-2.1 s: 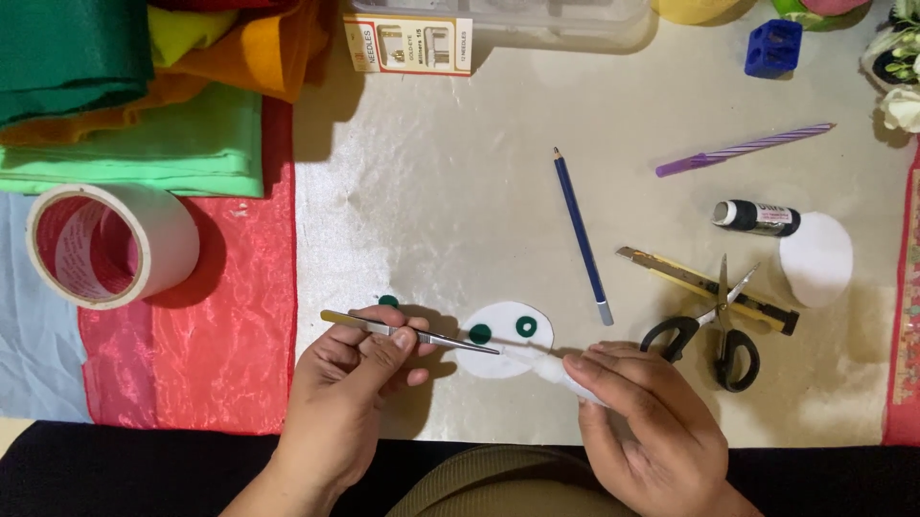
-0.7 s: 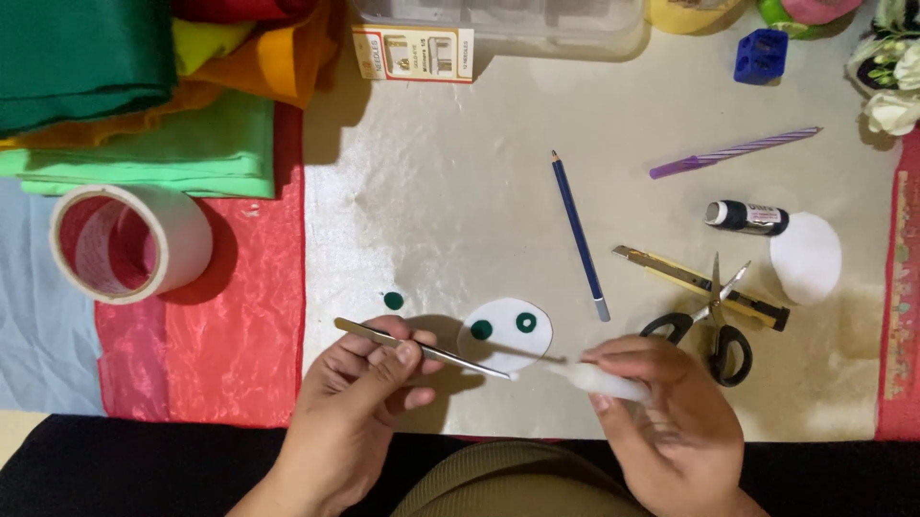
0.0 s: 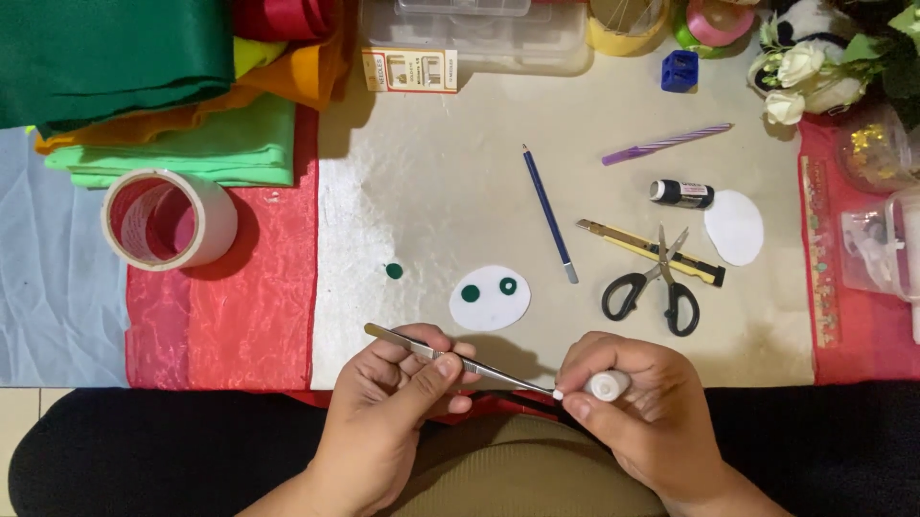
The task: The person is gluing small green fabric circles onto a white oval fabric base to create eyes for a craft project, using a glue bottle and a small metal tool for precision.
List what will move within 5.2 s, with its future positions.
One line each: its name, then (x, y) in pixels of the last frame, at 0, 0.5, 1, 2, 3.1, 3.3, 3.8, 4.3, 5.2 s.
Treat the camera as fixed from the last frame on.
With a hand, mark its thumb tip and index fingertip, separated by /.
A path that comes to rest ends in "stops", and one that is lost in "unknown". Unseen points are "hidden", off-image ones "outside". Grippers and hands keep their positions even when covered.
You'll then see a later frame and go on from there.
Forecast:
metal tweezers: (459, 359) (458, 363) (456, 368) (433, 359) stops
small white squeeze glue bottle: (608, 385) (613, 384) (605, 389) (605, 371) (643, 415) stops
tiny white felt dot: (558, 393) (565, 393) (559, 400) (540, 388) stops
left hand: (451, 363)/(448, 344) (452, 370)/(451, 347) (453, 373)/(450, 353) (429, 363)/(424, 348) (433, 364)/(430, 350) stops
right hand: (564, 396)/(563, 400) (569, 392)/(575, 396) (559, 396)/(568, 403) (605, 377)/(585, 367) (649, 413)/(638, 385) (644, 414)/(636, 385) (643, 419)/(638, 385) (642, 421)/(636, 383) (636, 411)/(632, 383)

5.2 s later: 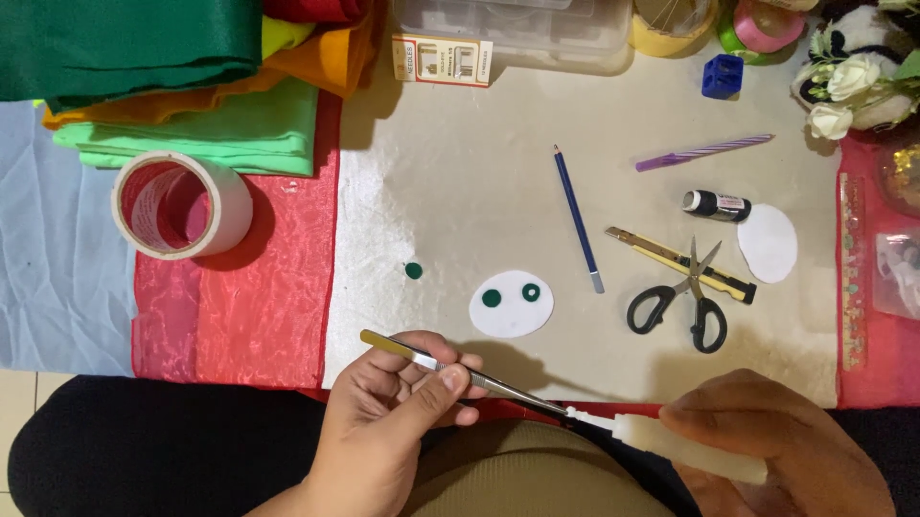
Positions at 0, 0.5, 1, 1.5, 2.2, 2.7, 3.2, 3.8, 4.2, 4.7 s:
small white squeeze glue bottle: (676, 444) (672, 442) (671, 441) (701, 426) (670, 443) (667, 440) (671, 441) (671, 438) (695, 426) (702, 428)
left hand: (458, 375)/(455, 358) (459, 372)/(457, 357) (458, 372)/(456, 357) (451, 368)/(448, 350) (452, 369)/(448, 348) (455, 369)/(451, 350) (454, 368)/(451, 350) (455, 367)/(452, 350) (454, 365)/(451, 348) (443, 364)/(441, 351)
right hand: (672, 438)/(670, 409) (668, 437)/(664, 412) (672, 439)/(669, 410) (717, 436)/(696, 401) (667, 444)/(664, 409) (666, 442)/(664, 407) (675, 434)/(671, 405) (678, 436)/(663, 404) (713, 448)/(693, 405) (719, 442)/(702, 405)

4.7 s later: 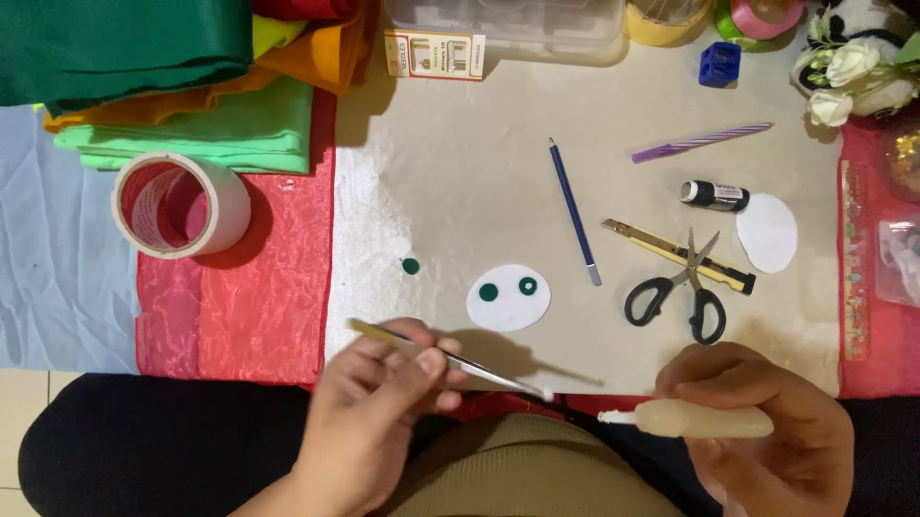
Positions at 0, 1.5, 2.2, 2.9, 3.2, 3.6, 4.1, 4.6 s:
small white squeeze glue bottle: (689, 419) (627, 333) (495, 290) (486, 294) (488, 292) (485, 299) (492, 293) (595, 280)
tiny white felt dot: (548, 395) (482, 293) hidden hidden hidden hidden hidden (477, 286)
left hand: (434, 360)/(432, 347) (454, 380)/(472, 369) (451, 375)/(473, 362) (452, 385)/(468, 372) (439, 375)/(461, 363) (436, 371)/(459, 359) (437, 368)/(457, 355) (434, 376)/(455, 365)
right hand: (705, 434)/(688, 397) (627, 352)/(637, 338) (504, 299)/(495, 283) (504, 297)/(490, 283) (504, 298)/(490, 283) (504, 303)/(486, 288) (509, 302)/(492, 285) (568, 306)/(585, 280)

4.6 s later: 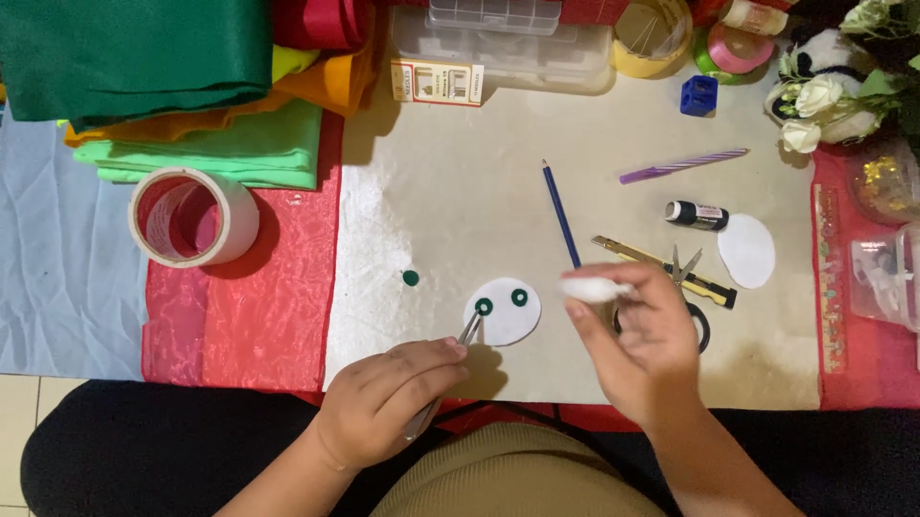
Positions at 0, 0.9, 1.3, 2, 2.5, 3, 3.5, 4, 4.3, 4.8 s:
metal tweezers: (447, 373) (477, 359) (479, 355) (430, 299) (459, 322) (485, 346) stops
small white squeeze glue bottle: (592, 289) (552, 318) (550, 319) (556, 316) (645, 332) (716, 378) (705, 376) stops
tiny white felt dot: (520, 297) (520, 297) (519, 292) (519, 290) (552, 335) (588, 366) stops
left hand: (441, 377)/(461, 367) (474, 370)/(493, 354) (471, 357)/(496, 349) (440, 306)/(435, 298) (442, 322)/(440, 310) (467, 340)/(462, 331) stops
right hand: (567, 312)/(583, 288) (546, 339)/(558, 316) (545, 339)/(555, 316) (552, 335)/(563, 312) (653, 344)/(659, 327) (751, 390)/(735, 354) (736, 389)/(723, 353) stops

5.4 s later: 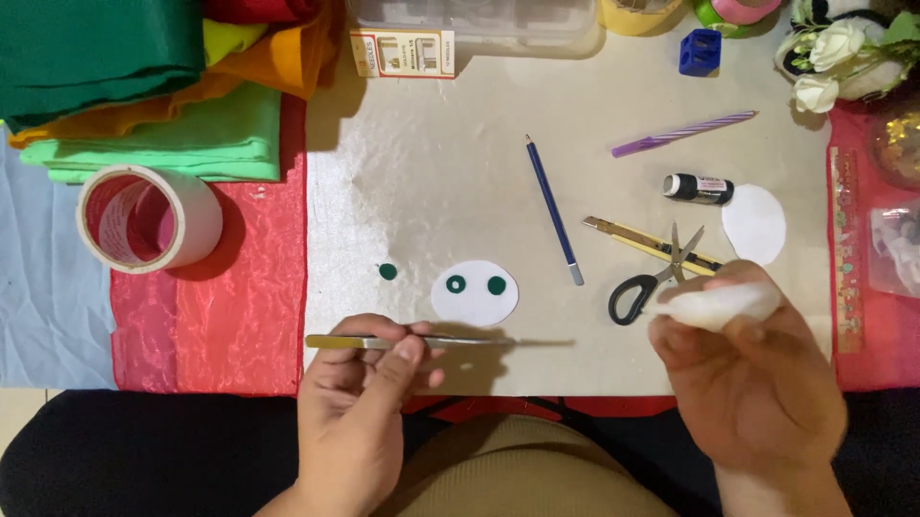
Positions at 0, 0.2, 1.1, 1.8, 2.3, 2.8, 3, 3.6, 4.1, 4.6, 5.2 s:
metal tweezers: (407, 342) (402, 339) (470, 360) (470, 360) (469, 358) (463, 360) (458, 358) (452, 352) (452, 371) (351, 364) (324, 322)
small white squeeze glue bottle: (714, 304) (680, 293) (681, 293) (538, 271) (501, 284) (503, 288) (502, 290) (497, 292) (501, 294) (507, 297) (493, 300)
tiny white felt dot: (510, 343) (495, 304) (495, 285) (495, 286) hidden hidden hidden hidden hidden hidden hidden
left hand: (411, 346)/(404, 337) (416, 346)/(414, 345) (472, 365)/(486, 358) (469, 365)/(486, 358) (468, 361)/(484, 357) (457, 366)/(480, 356) (452, 365)/(476, 351) (450, 356)/(466, 348) (450, 370)/(469, 368) (373, 368)/(364, 369) (334, 327)/(315, 328)
right hand: (736, 326)/(715, 289) (682, 315)/(692, 290) (680, 318)/(687, 285) (530, 291)/(534, 266) (524, 292)/(513, 269) (524, 297)/(514, 272) (521, 299)/(516, 276) (514, 301)/(516, 296) (513, 301)/(511, 295) (513, 306)/(522, 280) (510, 305)/(507, 294)

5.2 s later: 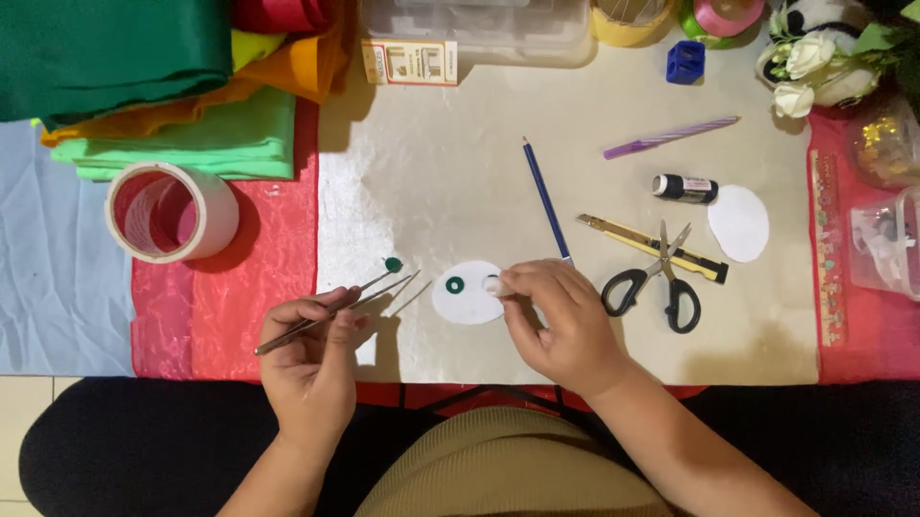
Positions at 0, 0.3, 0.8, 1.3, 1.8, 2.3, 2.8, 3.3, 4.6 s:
metal tweezers: (335, 312) (334, 307) (331, 306) (327, 307) (324, 303) (329, 299) (332, 305) (487, 434) (758, 489)
small white squeeze glue bottle: (493, 284) (495, 285) (507, 285) (520, 281) (552, 258) (741, 53) (740, 50) (739, 57) (739, 57)
left hand: (344, 316)/(327, 316) (343, 313)/(326, 313) (338, 310)/(322, 311) (334, 312)/(312, 306) (331, 310)/(311, 306) (337, 303)/(317, 300) (346, 312)/(320, 308) (480, 444)/(491, 442) (349, 253)/(360, 264)
right hand: (509, 296)/(507, 285) (513, 297)/(515, 284) (514, 297)/(521, 282) (518, 296)/(531, 282) (554, 271)/(574, 261) (720, 74)/(748, 65) (729, 71)/(766, 59) (502, 414)/(484, 390) (722, 451)/(721, 435)

